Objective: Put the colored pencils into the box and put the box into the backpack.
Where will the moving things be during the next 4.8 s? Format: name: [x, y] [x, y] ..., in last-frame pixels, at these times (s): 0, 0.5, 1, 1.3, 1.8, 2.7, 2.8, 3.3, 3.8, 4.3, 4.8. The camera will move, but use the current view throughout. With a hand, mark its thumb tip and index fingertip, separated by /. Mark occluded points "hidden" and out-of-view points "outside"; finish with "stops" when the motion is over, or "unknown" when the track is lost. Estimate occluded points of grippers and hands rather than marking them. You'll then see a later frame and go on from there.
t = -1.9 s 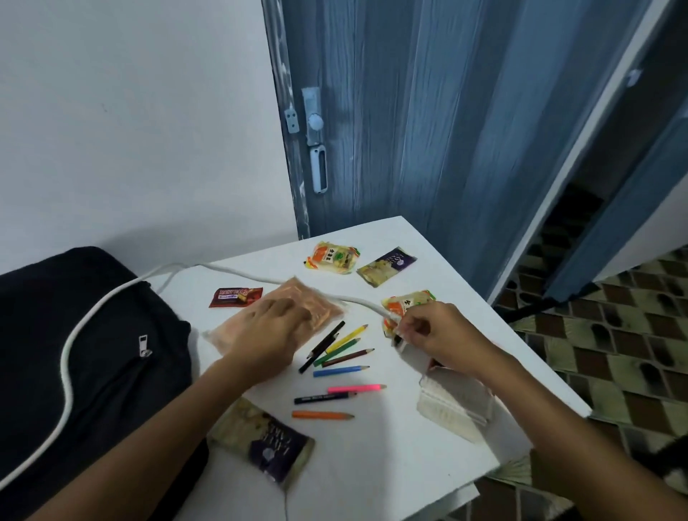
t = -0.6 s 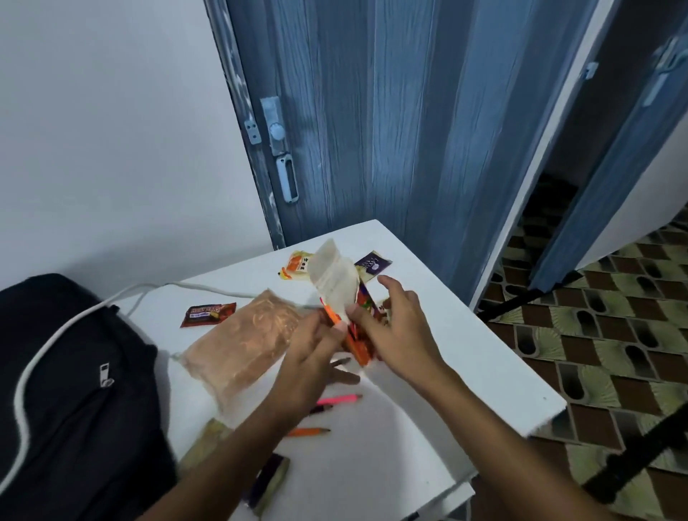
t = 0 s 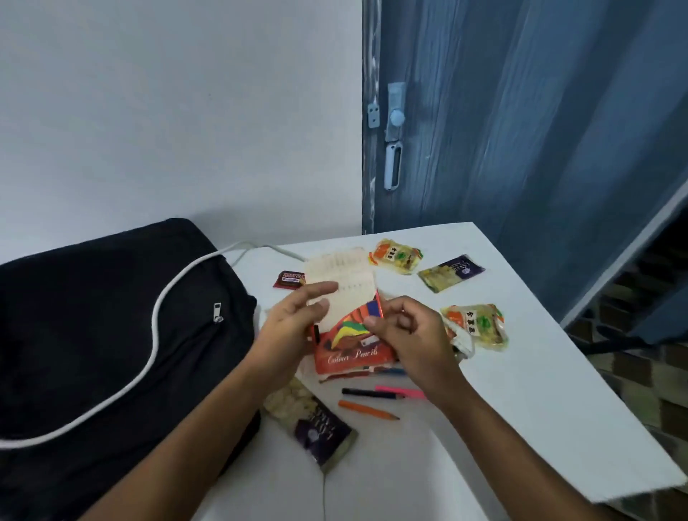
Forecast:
red colour pencil box: [348, 322] [317, 307] [323, 334] [330, 339] [334, 349] [326, 338] [323, 335] [320, 338] [322, 337] [318, 341] [320, 324]
pink pencil: [401, 392] [401, 392] [397, 395] [412, 360] [389, 331] [368, 330] [364, 325] [330, 334] [338, 333] hidden hidden
left hand: [330, 307]/[339, 292] [302, 298]/[319, 277] [323, 330]/[328, 303] [330, 333]/[338, 310] [333, 343]/[344, 309] [323, 327]/[336, 296] [317, 321]/[337, 294] [307, 307]/[333, 293] [319, 323]/[331, 288] [317, 319]/[329, 285] [316, 320]/[320, 283]
right hand: [365, 316]/[377, 323] [422, 340]/[404, 335] [402, 403]/[404, 389] [421, 365]/[421, 367] [386, 320]/[379, 318] [367, 309]/[375, 306] [369, 304]/[375, 301] [339, 322]/[339, 325] [342, 318]/[337, 324] [325, 324]/[320, 314] [365, 399]/[374, 394]

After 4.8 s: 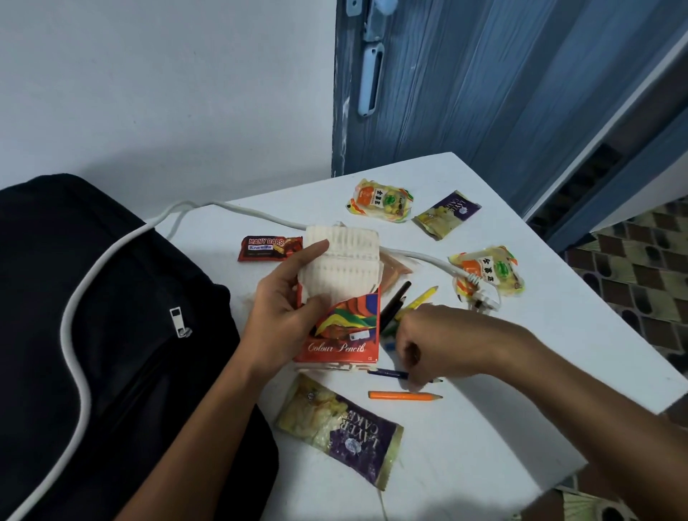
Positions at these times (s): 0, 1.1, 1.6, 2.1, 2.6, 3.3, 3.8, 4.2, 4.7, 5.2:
red colour pencil box: [340, 306] [337, 320] [336, 323] [325, 323] [339, 334] [349, 344] [339, 325] [329, 305] [327, 298] [322, 282]
navy blue pencil: [396, 375] [337, 300] hidden hidden hidden hidden hidden hidden hidden hidden
left hand: [326, 298]/[328, 250] [324, 299]/[337, 247] [310, 286]/[333, 248] [301, 280]/[327, 246] [310, 281]/[336, 256] [323, 257]/[347, 250] [312, 289]/[324, 246] [300, 279]/[309, 244] [302, 263]/[280, 224] [307, 261]/[344, 258]
right hand: [407, 384]/[421, 378] [350, 290]/[342, 290] [343, 309]/[329, 310] [318, 336]/[322, 313] [329, 318]/[327, 306] [320, 328]/[339, 320] [309, 319]/[312, 296] [334, 364]/[306, 274] [327, 360]/[306, 258] [314, 328]/[317, 230]

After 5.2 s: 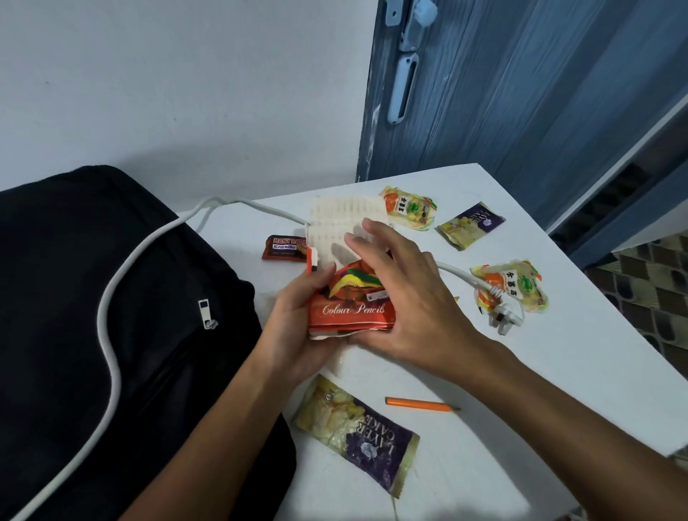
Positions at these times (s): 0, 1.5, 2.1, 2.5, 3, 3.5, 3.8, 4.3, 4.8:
red colour pencil box: [348, 285] [329, 271] [358, 298] [355, 302] [337, 274] [340, 275] [350, 284] [349, 284] [341, 277]
orange pencil: [421, 404] [422, 412] [353, 257] hidden hidden hidden hidden hidden hidden
light blue pencil: [436, 352] [436, 352] [436, 352] [436, 352] [434, 351] [416, 319] [358, 235] hidden hidden
left hand: [334, 263]/[371, 262] [319, 264]/[359, 254] [309, 246]/[381, 256] [308, 248]/[373, 259] [298, 244]/[366, 252] [302, 245]/[364, 250] [308, 247]/[366, 247] [308, 246]/[370, 250] [300, 245]/[365, 247]
right hand: [337, 330]/[347, 233] [424, 422]/[420, 408] [363, 244]/[343, 238] [357, 268]/[334, 271] [436, 356]/[434, 350] [416, 327]/[421, 325] [368, 235]/[358, 236] [367, 232]/[348, 237] [415, 308]/[399, 309]

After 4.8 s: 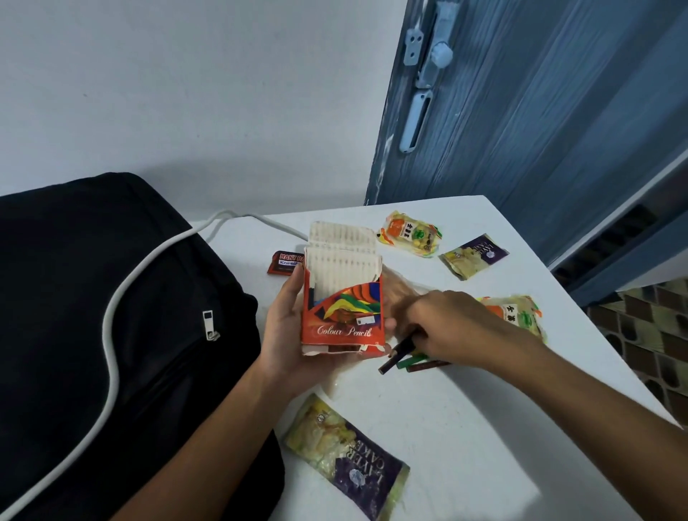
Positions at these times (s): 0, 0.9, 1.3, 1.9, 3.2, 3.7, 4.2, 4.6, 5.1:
red colour pencil box: [344, 299] [336, 293] [334, 294] [337, 295] [352, 312] [321, 287] [322, 287] [318, 282] [344, 296]
black pencil: [406, 344] [482, 370] [482, 370] [506, 385] [347, 302] [314, 280] [323, 283] [317, 278] [341, 291]
dark purple pencil: [391, 362] [391, 362] [391, 362] [391, 362] [391, 362] [391, 362] [390, 366] [392, 303] [360, 259]
left hand: [307, 264]/[369, 271] [300, 263]/[355, 268] [300, 265]/[361, 272] [303, 266]/[359, 268] [320, 268]/[374, 279] [286, 260]/[346, 258] [286, 264]/[350, 261] [282, 262]/[334, 251] [305, 261]/[364, 267]
right hand: [414, 334]/[398, 334] [416, 322]/[407, 323] [439, 329]/[429, 335] [501, 354]/[489, 359] [360, 287]/[338, 278] [415, 341]/[399, 347] [390, 354]/[384, 361] [404, 293]/[398, 291] [377, 250]/[364, 244]

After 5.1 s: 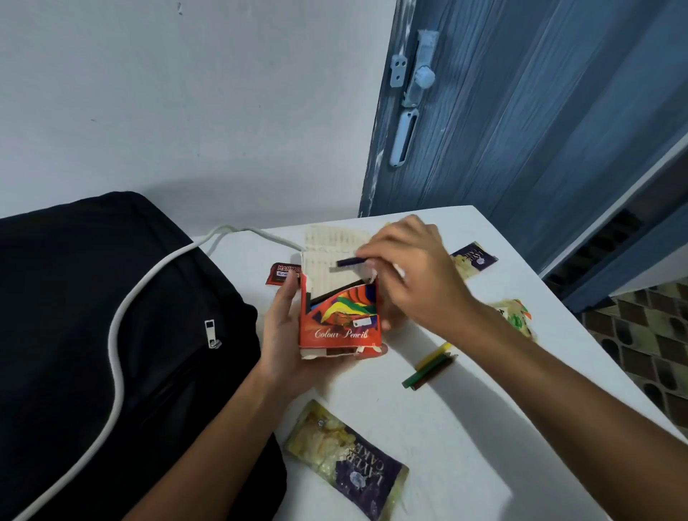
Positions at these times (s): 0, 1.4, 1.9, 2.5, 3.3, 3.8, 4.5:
dark purple pencil: [353, 261] [330, 290] [329, 303] [328, 289] [332, 290] [339, 293] [325, 288]
yellow pencil: [432, 357] [406, 351] [334, 291] [332, 279] [337, 280] [338, 284] [329, 278]
green pencil: [426, 371] [426, 371] [426, 371] [418, 378] [406, 353] [344, 262] [328, 272]
brown pencil: [433, 373] [433, 373] [433, 373] [433, 373] [433, 373] [433, 373] [419, 371]
right hand: [371, 258]/[359, 253] [415, 350]/[416, 346] [350, 283]/[335, 278] [433, 367]/[422, 358] [423, 359]/[426, 351] [364, 258]/[358, 253] [436, 353]/[423, 355]

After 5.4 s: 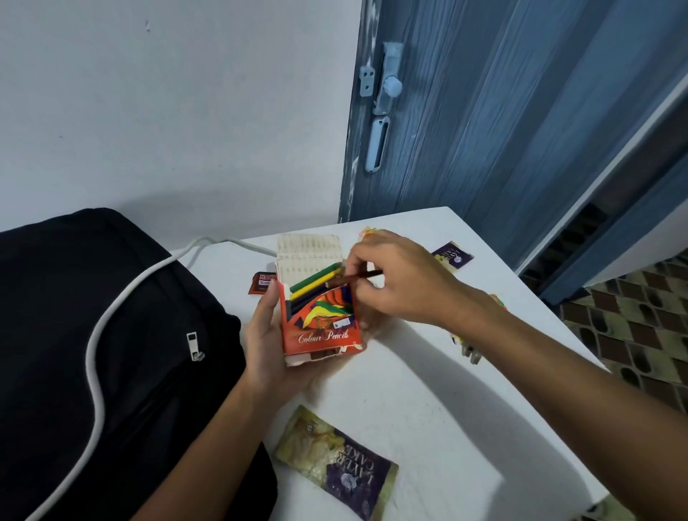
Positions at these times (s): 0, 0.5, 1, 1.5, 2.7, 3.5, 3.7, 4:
red colour pencil box: [317, 306] [327, 314] [327, 311] [346, 317] [363, 294] stops
dark purple pencil: [310, 295] [319, 299] [320, 297] [342, 301] hidden hidden hidden hidden
yellow pencil: [314, 285] [317, 293] [322, 288] [343, 297] [370, 275] stops
green pencil: [315, 277] [315, 285] [321, 280] [341, 291] [370, 270] stops
brown pencil: [356, 277] [308, 278] [317, 271] [338, 284] hidden hidden hidden hidden
left hand: [284, 279]/[335, 275] [284, 279]/[344, 288] [309, 285]/[350, 287] [346, 350]/[348, 303] [341, 324]/[350, 290] [335, 315]/[344, 290] [336, 316]/[345, 290] [335, 317]/[326, 293]
right hand: [357, 281]/[351, 280] [330, 271]/[317, 270] [358, 262]/[331, 241] [356, 261]/[343, 251] [389, 271]/[392, 258] [391, 269]/[392, 257] [389, 273]/[390, 260] [393, 271]/[394, 257]

